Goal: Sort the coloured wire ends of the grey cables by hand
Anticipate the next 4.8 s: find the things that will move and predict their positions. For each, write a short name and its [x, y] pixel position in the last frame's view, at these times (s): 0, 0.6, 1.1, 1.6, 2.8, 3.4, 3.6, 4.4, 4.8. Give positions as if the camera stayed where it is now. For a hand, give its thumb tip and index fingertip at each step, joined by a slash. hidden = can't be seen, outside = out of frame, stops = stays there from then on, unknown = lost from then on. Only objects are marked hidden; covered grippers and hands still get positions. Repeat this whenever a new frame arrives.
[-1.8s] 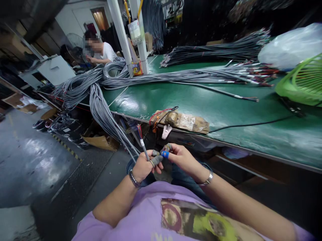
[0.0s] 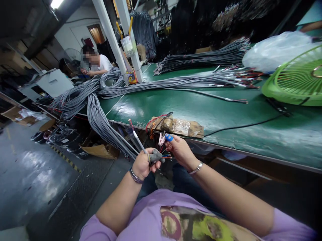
right hand: [166, 135]/[166, 141] [166, 131]/[161, 138] [165, 134]/[161, 140] [166, 130]/[162, 138] [168, 130]/[161, 137] [167, 132]/[159, 138] [167, 132]/[159, 139] [167, 130]/[160, 137] [166, 131]/[161, 137]

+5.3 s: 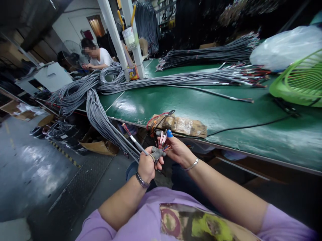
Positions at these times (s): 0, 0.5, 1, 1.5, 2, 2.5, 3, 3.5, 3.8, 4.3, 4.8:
right hand: [166, 129]/[161, 136] [170, 128]/[163, 137] [167, 132]/[161, 136] [168, 130]/[162, 136] [167, 132]/[162, 137] [166, 129]/[161, 136] [166, 145]/[163, 149] [161, 152]/[163, 153] [161, 150]/[163, 155] [166, 147]/[165, 151] [169, 132]/[163, 141]

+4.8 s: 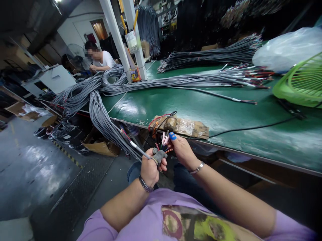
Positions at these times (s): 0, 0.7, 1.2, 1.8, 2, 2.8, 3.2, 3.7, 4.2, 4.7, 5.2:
left hand: [164, 151]/[164, 156] [164, 152]/[163, 157] [162, 151]/[163, 155] [162, 151]/[162, 156] [159, 150]/[160, 155] [160, 147]/[160, 152] [159, 149]/[159, 155] [166, 158]/[165, 162] [161, 154]/[161, 160] [160, 151]/[162, 156] [163, 150]/[165, 154]
right hand: [170, 133]/[165, 142] [173, 130]/[166, 138] [172, 132]/[164, 139] [171, 130]/[164, 136] [168, 133]/[164, 137] [168, 131]/[163, 136] [173, 133]/[165, 140] [162, 154]/[163, 156] [164, 154]/[165, 156] [171, 136]/[166, 142] [172, 132]/[164, 141]

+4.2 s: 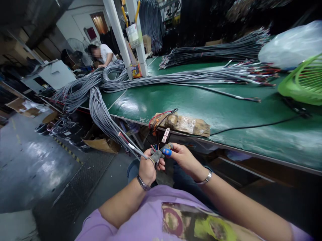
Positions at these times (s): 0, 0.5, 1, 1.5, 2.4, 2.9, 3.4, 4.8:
left hand: [161, 151]/[161, 157] [161, 149]/[162, 153] [163, 147]/[165, 151] [165, 148]/[165, 152] [166, 147]/[165, 152] [165, 147]/[165, 152] [162, 152]/[162, 156] [163, 153]/[162, 158]
right hand: [164, 151]/[165, 153] [172, 133]/[166, 139] [172, 129]/[165, 138] [170, 128]/[165, 136] [171, 128]/[166, 137] [173, 127]/[166, 137] [168, 144]/[162, 147] [163, 151]/[165, 153]

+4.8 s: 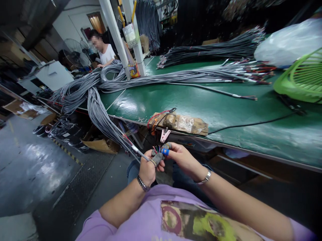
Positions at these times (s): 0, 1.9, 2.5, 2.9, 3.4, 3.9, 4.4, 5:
grey cable with coloured wire ends: [148, 159] [147, 152] [148, 153] [148, 153] [147, 154] [146, 156] [147, 154] [145, 156]
left hand: [162, 153]/[161, 158] [161, 145]/[162, 148] [162, 145]/[162, 149] [162, 146]/[163, 150] [161, 147]/[163, 151] [159, 148]/[161, 152] [160, 145]/[161, 149] [159, 148]/[162, 153]
right hand: [161, 151]/[164, 152] [167, 128]/[160, 137] [167, 127]/[163, 136] [167, 126]/[163, 134] [171, 126]/[165, 136] [169, 131]/[164, 135] stops

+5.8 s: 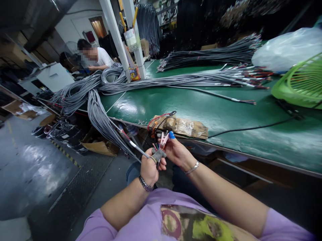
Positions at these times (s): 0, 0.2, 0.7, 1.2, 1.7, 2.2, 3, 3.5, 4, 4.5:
grey cable with coloured wire ends: [147, 157] [147, 159] [147, 165] [165, 174] [159, 177] [160, 171] [158, 165] [158, 169] [155, 162] [157, 162]
left hand: [162, 150]/[163, 155] [162, 152]/[162, 157] [162, 157]/[166, 158] [166, 177]/[168, 176] [168, 178]/[167, 177] [175, 176]/[168, 174] [158, 155]/[158, 158] [166, 163]/[163, 167] [159, 159]/[158, 160] [161, 161]/[158, 165]
right hand: [169, 131]/[163, 137] [172, 134]/[163, 141] [172, 148]/[174, 161] [172, 181]/[170, 173] [165, 171]/[166, 172] [164, 167]/[169, 166] [164, 159]/[167, 160] [163, 158]/[166, 159] [162, 163]/[164, 164] [168, 150]/[166, 154]

